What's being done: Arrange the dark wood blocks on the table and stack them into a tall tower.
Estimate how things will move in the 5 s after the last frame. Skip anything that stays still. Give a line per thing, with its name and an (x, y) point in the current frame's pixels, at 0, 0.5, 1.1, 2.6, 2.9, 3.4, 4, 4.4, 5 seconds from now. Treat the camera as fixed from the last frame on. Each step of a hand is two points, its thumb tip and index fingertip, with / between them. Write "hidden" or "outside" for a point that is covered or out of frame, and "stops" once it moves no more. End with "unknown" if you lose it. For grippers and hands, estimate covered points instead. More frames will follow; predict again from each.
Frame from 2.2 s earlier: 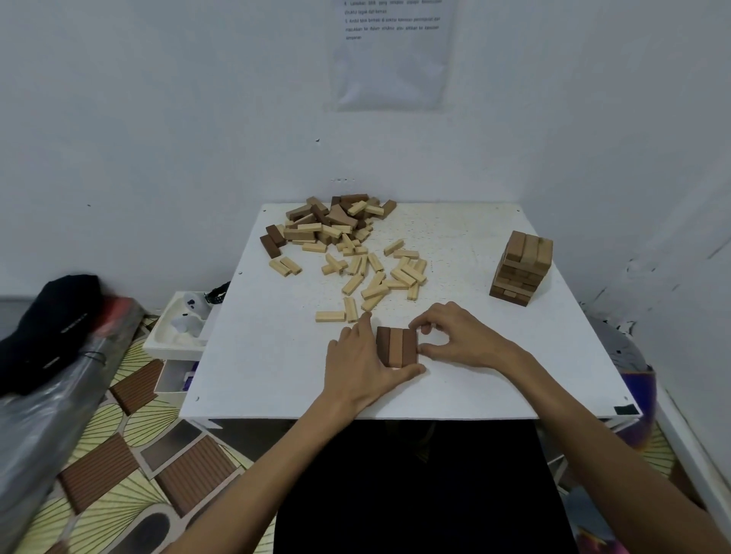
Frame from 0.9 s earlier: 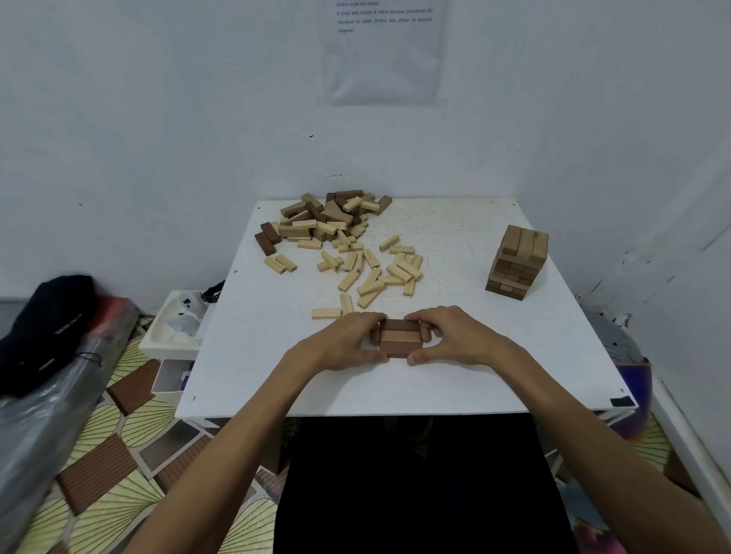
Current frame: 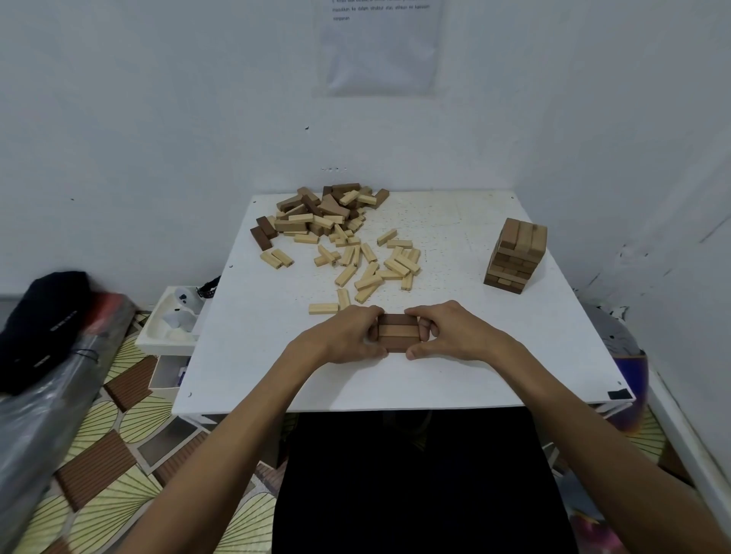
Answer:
row of three brown wooden blocks: (399, 331) (398, 332) (399, 332) (455, 250) (494, 228) (528, 211) (530, 220) (527, 229) (526, 231)
left hand: (386, 351)/(381, 325) (387, 351)/(384, 319) (386, 351)/(383, 321) (441, 265)/(442, 234) (483, 238)/(482, 212) (506, 225)/(515, 198) (511, 229)/(518, 205) (512, 236)/(517, 214) (513, 238)/(516, 214)
right hand: (404, 353)/(404, 308) (405, 352)/(404, 307) (405, 352)/(405, 315) (471, 269)/(472, 234) (508, 245)/(509, 211) (542, 226)/(541, 200) (541, 235)/(544, 210) (538, 244)/(542, 218) (536, 245)/(540, 218)

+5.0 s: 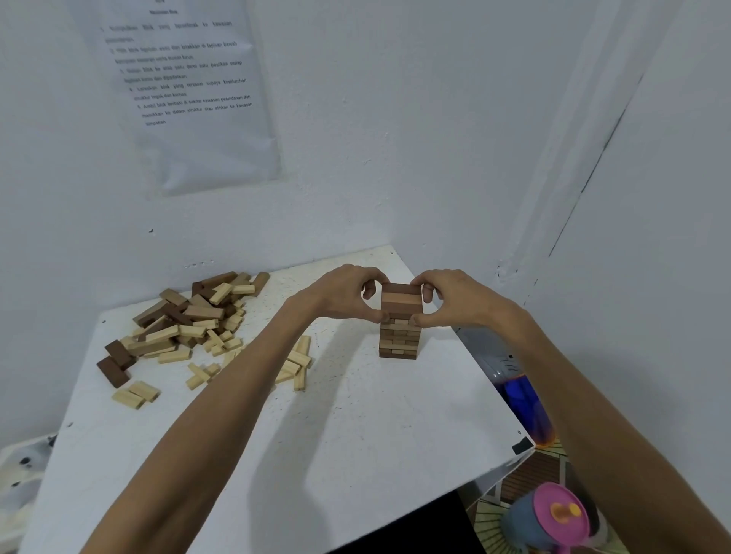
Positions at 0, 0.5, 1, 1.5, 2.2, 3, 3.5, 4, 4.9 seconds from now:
pair of dark brown wooden blocks: (117, 363) (117, 363) (117, 363) (117, 363) (117, 363) (117, 363) (113, 357) (115, 359) (246, 486)
left hand: (389, 315)/(388, 285) (387, 316)/(387, 289) (387, 317)/(388, 288) (385, 323)/(380, 277) (289, 349)/(293, 332) (131, 383)/(136, 372) (128, 381)/(106, 336) (132, 373)/(102, 330) (259, 509)/(239, 430)
right hand: (412, 316)/(410, 285) (413, 317)/(410, 287) (411, 319)/(412, 288) (409, 316)/(414, 267) (323, 339)/(319, 317) (159, 375)/(158, 359) (140, 350)/(142, 334) (133, 348)/(128, 344) (288, 464)/(279, 437)

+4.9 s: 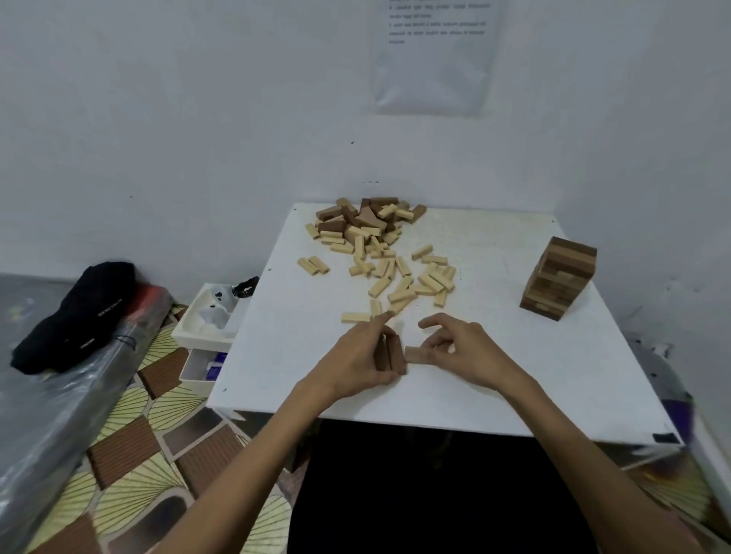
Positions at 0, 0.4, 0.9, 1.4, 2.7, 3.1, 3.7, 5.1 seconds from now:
pair of dark brown wooden blocks: (389, 353) (392, 349) (401, 344) (409, 348) (412, 349) (412, 348) (413, 347) (570, 241)
medium brown wooden block: (419, 355) (422, 352) (424, 350) (429, 348) (432, 351) (433, 349) (435, 349) (593, 248)
left hand: (396, 373)/(393, 311) (401, 368)/(396, 308) (407, 367)/(390, 309) (416, 374)/(394, 310) (419, 374)/(413, 330) (421, 364)/(416, 330) (418, 368)/(416, 330) (559, 260)/(569, 229)
right hand: (425, 352)/(421, 330) (436, 348)/(422, 343) (439, 346)/(434, 322) (439, 352)/(429, 321) (423, 373)/(421, 329) (422, 370)/(421, 328) (424, 369)/(422, 327) (577, 263)/(582, 232)

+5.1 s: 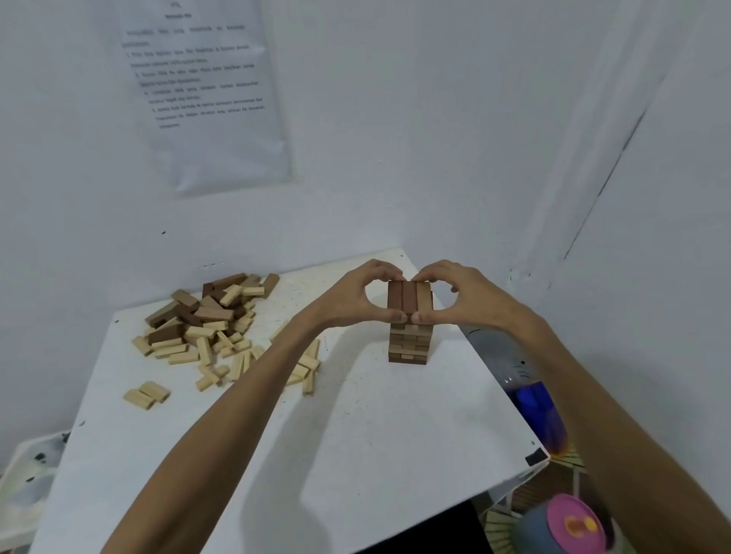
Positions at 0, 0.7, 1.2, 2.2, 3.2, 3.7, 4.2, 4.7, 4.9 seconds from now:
left hand: (400, 317)/(402, 282) (406, 318)/(406, 285) (408, 316)/(407, 285) (400, 322)/(401, 291) (408, 321)/(407, 290) (408, 321)/(406, 291) (407, 329)/(400, 278) (336, 324)/(332, 285) (290, 338)/(291, 308)
right hand: (414, 318)/(413, 282) (418, 318)/(417, 284) (418, 317)/(418, 282) (424, 322)/(423, 289) (417, 318)/(418, 285) (416, 318)/(419, 285) (416, 320)/(421, 271) (368, 316)/(363, 280) (324, 331)/(319, 299)

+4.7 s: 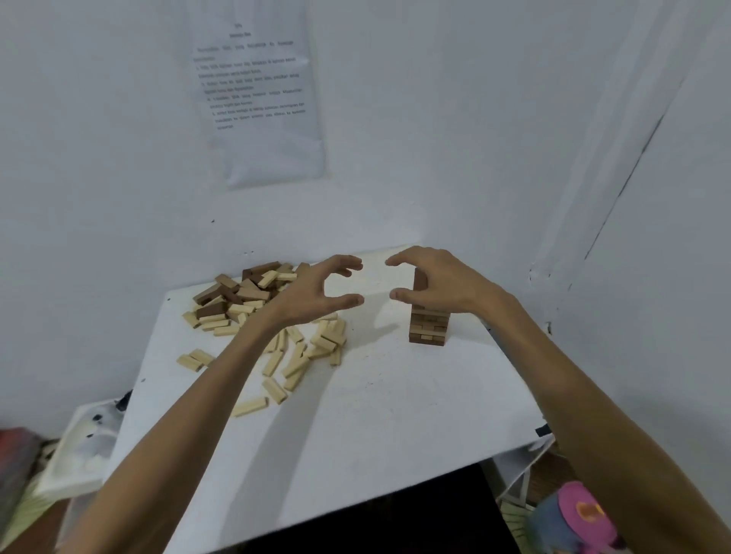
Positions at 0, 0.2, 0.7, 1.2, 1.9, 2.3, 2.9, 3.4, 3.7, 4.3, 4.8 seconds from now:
dark brown wooden block: hidden hidden hidden hidden (211, 310) (205, 310) (258, 385) (289, 420) (295, 413) (299, 408) (306, 402)
dark brown wooden block: hidden hidden hidden hidden hidden hidden (292, 380) (315, 429) (317, 426) (318, 422) (323, 414)
medium brown wooden block: hidden hidden hidden hidden hidden (231, 281) (303, 368) (335, 412) (338, 430) (341, 424) (340, 424)
left hand: (363, 297)/(360, 265) (324, 308)/(324, 283) (243, 332)/(242, 315) (205, 313)/(207, 295) (218, 318)/(201, 297) (211, 313)/(194, 293) (264, 387)/(240, 359) (291, 425)/(277, 396) (293, 419)/(282, 391) (290, 415)/(284, 388) (292, 410)/(285, 383)
right hand: (392, 291)/(388, 261) (353, 302)/(349, 276) (272, 330)/(269, 310) (253, 294)/(247, 283) (224, 296)/(228, 269) (230, 288)/(234, 255) (301, 384)/(297, 324) (329, 427)/(317, 383) (333, 448)/(321, 405) (336, 417)/(325, 394) (339, 402)/(332, 367)

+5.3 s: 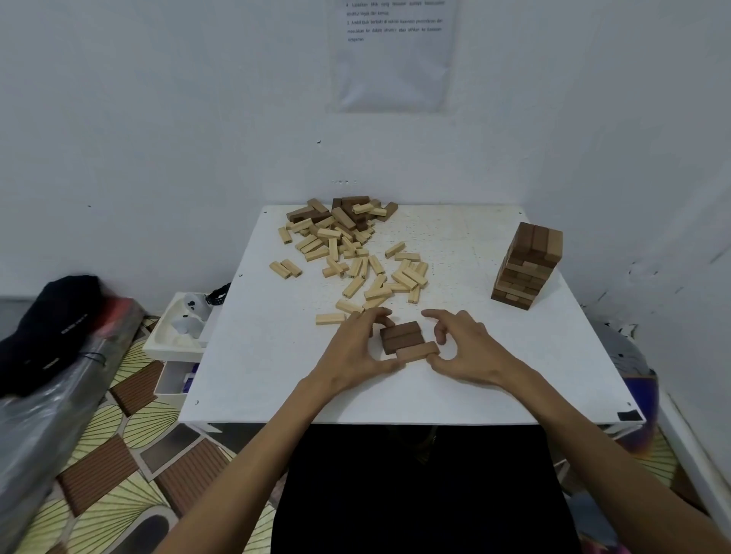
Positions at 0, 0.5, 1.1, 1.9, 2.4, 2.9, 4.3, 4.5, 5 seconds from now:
dark brown wooden block: (400, 330) (409, 329) (409, 330) (410, 330) (411, 330) (412, 330) (546, 218) stops
dark brown wooden block: (403, 342) (411, 340) (410, 341) (410, 341) (411, 341) (411, 341) (544, 227) stops
medium brown wooden block: (417, 352) (415, 353) (411, 354) (411, 354) (412, 354) (412, 354) (542, 237) stops
left hand: (404, 362)/(392, 312) (404, 360)/(394, 306) (401, 361)/(395, 322) (397, 360)/(392, 337) (399, 361)/(392, 335) (402, 364)/(396, 332) (522, 240)/(528, 219) stops
right hand: (429, 355)/(424, 313) (423, 362)/(420, 329) (420, 364)/(418, 325) (421, 364)/(420, 328) (421, 364)/(421, 329) (427, 364)/(423, 331) (553, 248)/(557, 222) stops

